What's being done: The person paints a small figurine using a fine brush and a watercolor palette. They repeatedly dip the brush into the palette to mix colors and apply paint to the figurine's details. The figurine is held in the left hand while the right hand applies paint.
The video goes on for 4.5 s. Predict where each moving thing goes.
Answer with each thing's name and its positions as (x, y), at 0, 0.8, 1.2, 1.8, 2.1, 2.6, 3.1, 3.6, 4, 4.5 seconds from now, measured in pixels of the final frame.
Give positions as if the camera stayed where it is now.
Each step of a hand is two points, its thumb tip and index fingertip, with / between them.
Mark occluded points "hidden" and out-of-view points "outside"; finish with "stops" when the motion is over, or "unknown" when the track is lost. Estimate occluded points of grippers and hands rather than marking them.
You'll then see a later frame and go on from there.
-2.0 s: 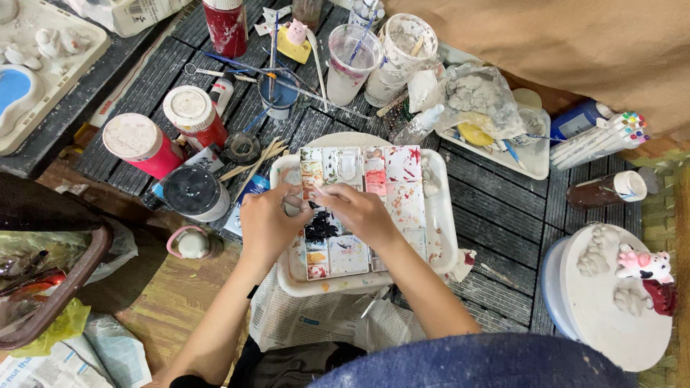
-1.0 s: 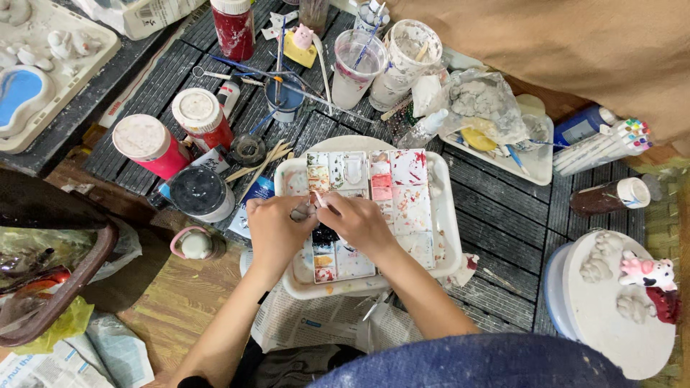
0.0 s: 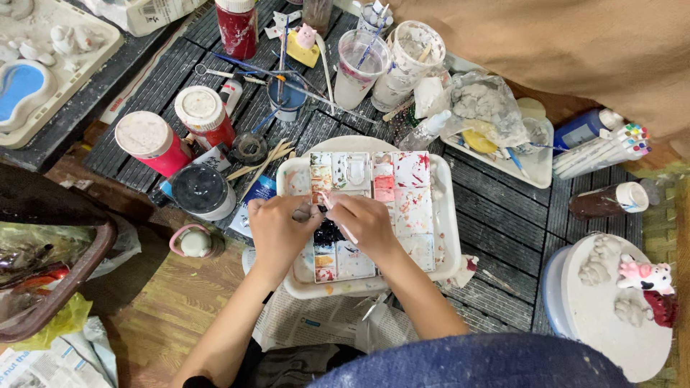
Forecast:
pale pink tweezers: (339, 220) (345, 208) (349, 208) (353, 200) (353, 201) (356, 201) (357, 200) (346, 204) (350, 200) (351, 201)
left hand: (318, 212)/(310, 208) (316, 212)/(306, 214) (316, 213)/(306, 212) (319, 198)/(305, 183) (305, 196)/(308, 197) (301, 189)/(307, 184) (303, 180)/(299, 169) (299, 223)/(299, 195) (308, 224)/(306, 203) (302, 220)/(305, 202)
right hand: (329, 212)/(336, 213) (322, 199)/(335, 202) (324, 198)/(337, 202) (333, 195)/(343, 196) (331, 195)/(341, 196) (333, 194)/(341, 196) (336, 192)/(345, 192) (324, 199)/(339, 198) (328, 199)/(337, 200) (331, 197)/(340, 198)

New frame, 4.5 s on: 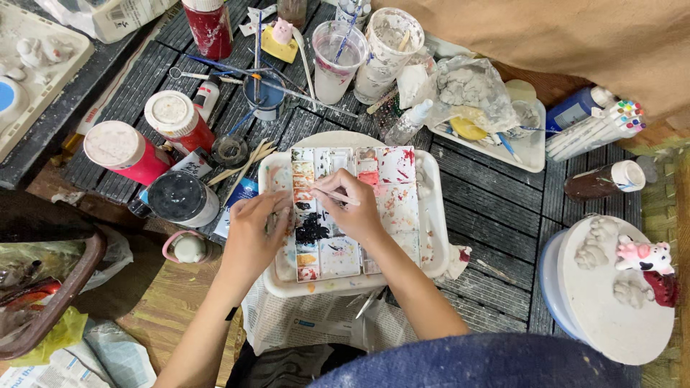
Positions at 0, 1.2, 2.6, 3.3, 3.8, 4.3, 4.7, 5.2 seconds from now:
paint-stained folding palette: (356, 212) (356, 212) (356, 212) (356, 212) (356, 212) (356, 212) (352, 213) (377, 173)
pale pink tweezers: (335, 196) (334, 200) (339, 205) (338, 211) (332, 213) (365, 202) (424, 259) (469, 233)
left hand: (286, 219)/(288, 200) (300, 223)/(290, 208) (298, 224)/(292, 209) (299, 222)/(292, 208) (299, 223)/(293, 208) (297, 202)/(287, 194) (289, 193)/(284, 179) (290, 174)/(298, 151)
right hand: (314, 194)/(324, 193) (312, 197)/(324, 195) (316, 200)/(327, 200) (324, 208)/(333, 206) (314, 211)/(326, 209) (355, 203)/(357, 197) (407, 249)/(423, 248) (451, 229)/(458, 239)

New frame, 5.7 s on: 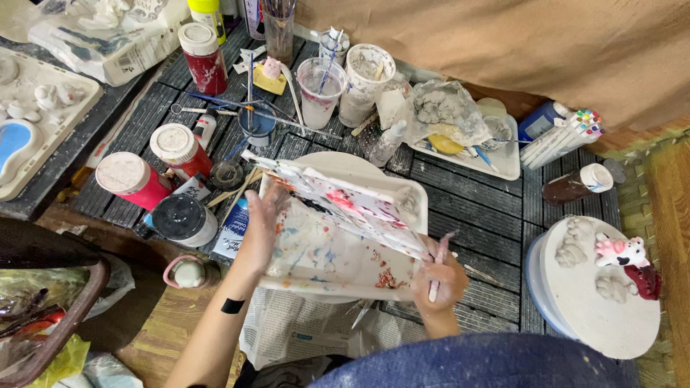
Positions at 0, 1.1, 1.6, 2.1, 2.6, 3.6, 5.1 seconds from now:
paint-stained folding palette: (340, 205) (354, 197) (360, 189) (345, 180) (286, 169) (289, 172) (273, 162)
pale pink tweezers: (439, 266) (450, 254) (455, 236) (444, 166) (398, 194) (331, 223) (340, 230)
left hand: (251, 194)/(278, 180) (296, 181)/(289, 188) (297, 191)/(295, 193) (274, 198)/(286, 192) (224, 183)/(239, 187) (257, 226)/(266, 243) (239, 211)/(246, 215)
right hand: (427, 259)/(432, 270) (438, 242)/(441, 256) (444, 228)/(445, 242) (424, 166)/(436, 175) (394, 181)/(385, 165) (317, 224)/(332, 217) (322, 223)/(335, 224)

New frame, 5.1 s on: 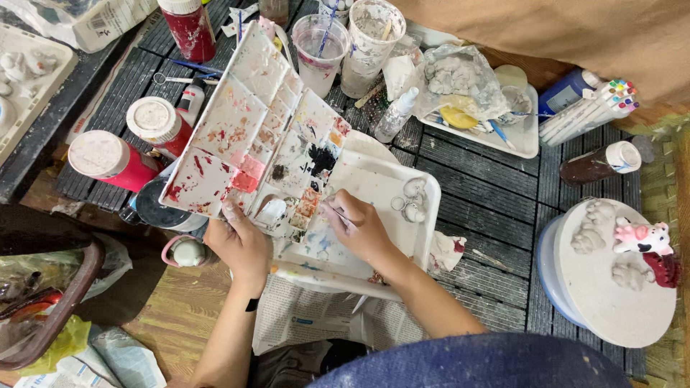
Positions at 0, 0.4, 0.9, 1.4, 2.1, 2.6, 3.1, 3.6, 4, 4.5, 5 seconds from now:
paint-stained folding palette: (264, 145) (265, 144) (267, 144) (264, 148) (290, 156) (292, 155) (297, 156) (303, 157) stops
pale pink tweezers: (342, 217) (347, 213) (340, 218) (349, 217) (337, 208) (337, 229) (332, 244) (341, 230) (350, 228) (348, 222) (363, 223)
left hand: (228, 202)/(237, 204) (227, 201)/(239, 208) (231, 203)/(244, 212) (229, 203)/(241, 209) (258, 217)/(264, 215) (259, 218)/(267, 218) (268, 219)/(265, 209) (268, 215)/(265, 205) (269, 215)/(266, 203) (267, 212)/(263, 200) (260, 209)/(257, 198)
right hand: (322, 209)/(336, 211) (329, 214)/(339, 205) (323, 215)/(334, 213) (331, 220)/(335, 214) (322, 213)/(331, 209) (328, 226)/(332, 216) (335, 229)/(332, 223) (327, 232)/(331, 219) (338, 229)/(337, 209) (341, 229)/(335, 213) (345, 230)/(347, 228)

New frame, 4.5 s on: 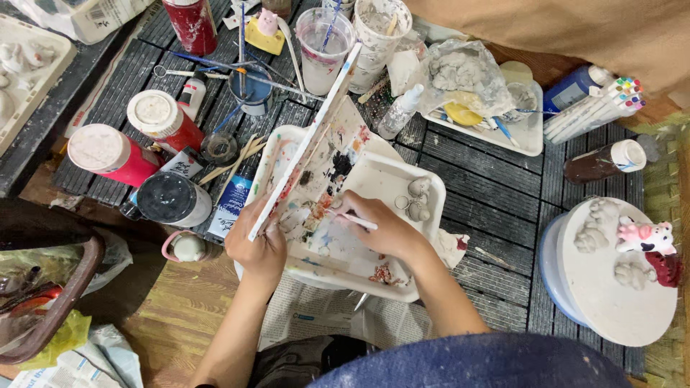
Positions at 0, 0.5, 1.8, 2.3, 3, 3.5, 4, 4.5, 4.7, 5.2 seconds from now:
paint-stained folding palette: (314, 154) (308, 153) (288, 149) (290, 145) (286, 150) (291, 163) (274, 188) (262, 203) (260, 203) (263, 218)
pale pink tweezers: (353, 219) (368, 219) (372, 226) (318, 232) (351, 235) (361, 247) (361, 279) (377, 266) stops
white paint-stained plastic tray: (348, 213) (348, 213) (348, 213) (348, 213) (348, 213) (348, 213) (352, 210) (354, 205) (353, 203) (359, 201)
left hand: (273, 207)/(269, 195) (266, 204)/(263, 192) (245, 195)/(250, 195) (254, 200)/(256, 200) (251, 205)/(255, 205) (261, 223)/(261, 219) (258, 246)/(260, 244) (268, 258)/(235, 272) (345, 280)/(338, 258) (352, 286)/(349, 258)
right hand: (346, 225)/(340, 209) (349, 226)/(352, 224) (343, 230)/(350, 226) (324, 242)/(315, 232) (335, 230)/(333, 220) (337, 247)/(335, 239) (339, 261)/(352, 262) (358, 255)/(360, 249) (355, 255)/(360, 249) (357, 254)/(370, 258)

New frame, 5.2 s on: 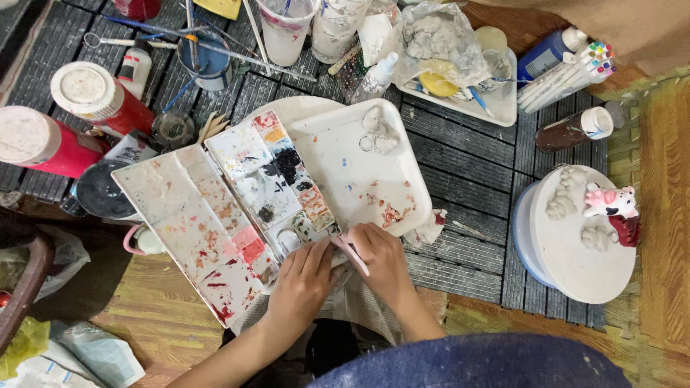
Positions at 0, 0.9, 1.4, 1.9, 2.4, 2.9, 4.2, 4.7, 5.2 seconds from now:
paint-stained folding palette: (229, 209) (237, 208) (237, 208) (237, 208) (237, 208) (237, 208) (250, 200) (251, 198) (261, 190)
pale pink tweezers: (354, 254) (359, 253) (357, 262) (391, 249) (379, 248) (375, 242) (374, 231) (359, 238) (363, 220)
left hand: (332, 273)/(327, 244) (326, 274)/(329, 251) (319, 277)/(330, 249) (330, 276)/(334, 248) stops
right hand: (336, 240)/(350, 243) (341, 240)/(358, 243) (340, 241)/(354, 247) (359, 232)/(368, 228) (357, 252)/(362, 239) (359, 240)/(358, 235) (352, 238)/(360, 232) (355, 239)/(358, 236) (350, 237)/(355, 228)

